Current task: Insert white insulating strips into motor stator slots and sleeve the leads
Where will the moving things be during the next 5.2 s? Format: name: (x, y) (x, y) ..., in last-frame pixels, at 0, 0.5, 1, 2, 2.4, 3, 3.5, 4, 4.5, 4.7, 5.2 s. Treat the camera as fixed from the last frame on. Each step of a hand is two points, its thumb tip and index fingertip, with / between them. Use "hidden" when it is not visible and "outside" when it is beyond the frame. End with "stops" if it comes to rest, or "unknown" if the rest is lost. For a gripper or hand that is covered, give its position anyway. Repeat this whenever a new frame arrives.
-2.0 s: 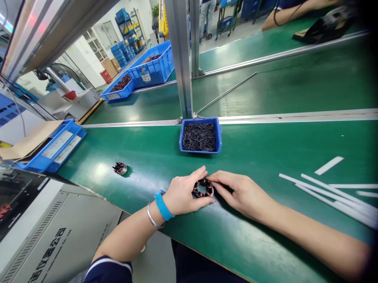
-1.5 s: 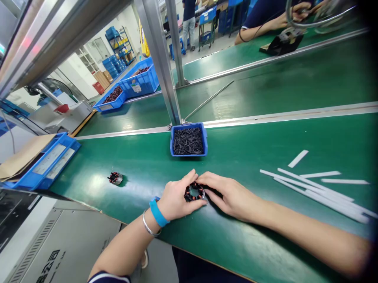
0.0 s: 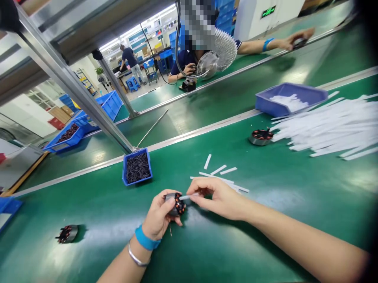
wound motor stator: (176, 204) (176, 211) (180, 209) (181, 209) (181, 209) (181, 209) (176, 209) (176, 203) (187, 206) stops
short white insulating strip: (188, 197) (192, 214) (192, 214) (192, 214) (192, 214) (194, 213) (195, 212) (182, 201) hidden hidden hidden
left hand: (177, 196)/(180, 195) (186, 220)/(175, 201) (190, 221)/(179, 204) (191, 224)/(180, 204) (191, 223)/(180, 205) (189, 218)/(178, 204) (188, 217)/(178, 201) (176, 200)/(177, 198) (182, 216)/(187, 195) (188, 220)/(189, 195) (186, 210)/(188, 197)
right hand: (188, 195)/(188, 200) (186, 208)/(183, 200) (174, 203)/(174, 205) (185, 201)/(184, 203) (181, 202)/(183, 209) (174, 199)/(174, 203) (199, 211)/(203, 212) (183, 203)/(188, 208) (186, 201)/(191, 202) (187, 205)/(195, 202) (186, 204)/(198, 207)

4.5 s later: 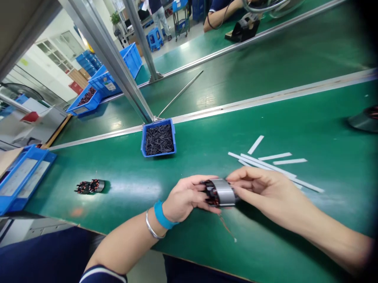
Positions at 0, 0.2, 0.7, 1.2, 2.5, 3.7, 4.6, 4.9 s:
wound motor stator: (221, 193) (224, 193) (222, 194) (222, 201) (217, 199) (220, 212) (220, 199) (220, 203)
long white insulating strip: hidden hidden hidden (248, 170) (260, 203) (234, 217) stops
long white insulating strip: hidden hidden hidden hidden (230, 169) (230, 169) (248, 199) (242, 198)
left hand: (215, 203)/(219, 179) (220, 207)/(221, 179) (218, 196)/(219, 181) (221, 205)/(209, 196) (217, 204)/(224, 190) (227, 218)/(221, 199) (222, 210)/(225, 188) (217, 209)/(222, 193)
right hand: (223, 188)/(226, 188) (223, 192)/(232, 189) (222, 191)/(234, 196) (218, 203)/(222, 204) (238, 198)/(243, 211) (227, 200)/(243, 206) (231, 195)/(238, 206) (226, 197)/(227, 201)

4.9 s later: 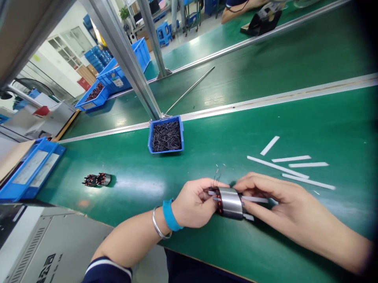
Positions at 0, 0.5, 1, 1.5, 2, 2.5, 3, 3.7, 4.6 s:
wound motor stator: (229, 203) (234, 213) (233, 210) (212, 193) (224, 194) (231, 201) (241, 210) (214, 196) (235, 201)
short white insulating strip: (291, 159) (291, 159) (291, 159) (283, 158) (247, 195) hidden hidden hidden hidden
short white insulating strip: (308, 164) (308, 164) (308, 164) (308, 164) (308, 164) (308, 164) (308, 164) (300, 159) (258, 202)
long white insulating strip: (249, 217) (263, 231) (270, 232) (257, 215) (281, 224) (286, 229) (293, 234) (264, 229) (274, 227)
long white insulating strip: (254, 199) (267, 211) (264, 221) hidden hidden hidden hidden hidden (297, 224)
left hand: (226, 209)/(232, 193) (234, 213)/(238, 205) (232, 207)/(233, 200) (225, 195)/(219, 170) (226, 198)/(231, 182) (229, 201)/(231, 188) (230, 205)/(239, 196) (229, 201)/(222, 172) (230, 205)/(236, 187)
right hand: (236, 197)/(237, 202) (243, 203)/(257, 221) (251, 203)/(273, 217) (287, 160)/(292, 163) (248, 198)/(242, 203) (240, 197)/(244, 201) (244, 203)/(262, 217) (290, 168)/(308, 174) (241, 201)/(246, 202)

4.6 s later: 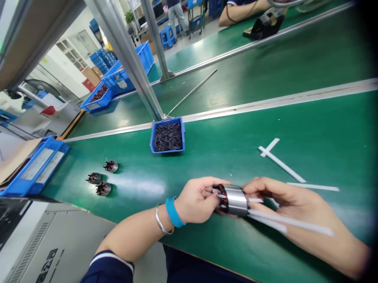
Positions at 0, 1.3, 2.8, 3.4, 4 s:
wound motor stator: (233, 200) (222, 204) (232, 200) (219, 199) (266, 176)
long white insulating strip: (269, 223) (266, 233) (269, 208) (256, 211) (332, 184)
long white insulating strip: (292, 222) (279, 225) (277, 197) (268, 198) (294, 151)
left hand: (229, 203)/(235, 187) (231, 208)/(227, 199) (231, 202)/(229, 191) (229, 203)/(229, 195) (229, 188)/(231, 180)
right hand: (237, 199)/(244, 201) (252, 179)/(260, 180) (233, 194)/(241, 199) (252, 206)/(259, 206) (270, 185)/(276, 166)

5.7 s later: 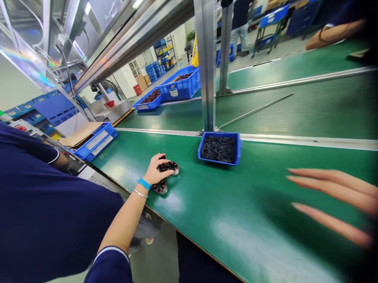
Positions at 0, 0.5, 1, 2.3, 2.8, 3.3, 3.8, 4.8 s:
wound motor stator: (172, 168) (246, 193) (254, 196) (261, 202) (264, 205) stops
wound motor stator: (159, 186) (237, 224) (244, 221) stops
wound motor stator: (162, 167) (187, 170) (221, 174) stops
left hand: (172, 172)/(170, 162) (252, 204)/(245, 177) (263, 208)/(255, 193) (296, 213)/(295, 200) (276, 216)/(272, 193) (276, 217)/(273, 196) (277, 217)/(273, 197) (277, 219)/(277, 199)

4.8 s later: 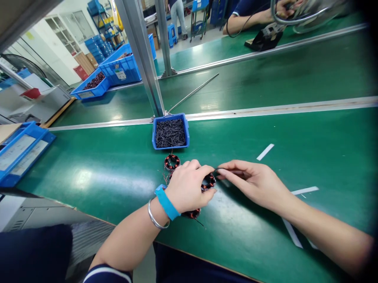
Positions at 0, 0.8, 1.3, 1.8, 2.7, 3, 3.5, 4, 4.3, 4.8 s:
wound motor stator: (191, 212) (191, 212) (191, 212) (191, 212) (191, 212) (191, 212) (194, 206) (220, 201) stops
left hand: (215, 190)/(214, 172) (214, 194)/(212, 168) (217, 197)/(213, 166) (217, 195)/(214, 168) (213, 180)/(211, 174) (213, 179)/(210, 171) (199, 235)/(196, 198) (208, 211)/(215, 205) (229, 221)/(217, 194) (219, 218)/(226, 200)
right hand: (218, 171)/(216, 173) (221, 172)/(213, 173) (222, 179)/(214, 179) (220, 183)/(207, 174) (210, 189)/(209, 183) (209, 189)/(210, 182) unknown

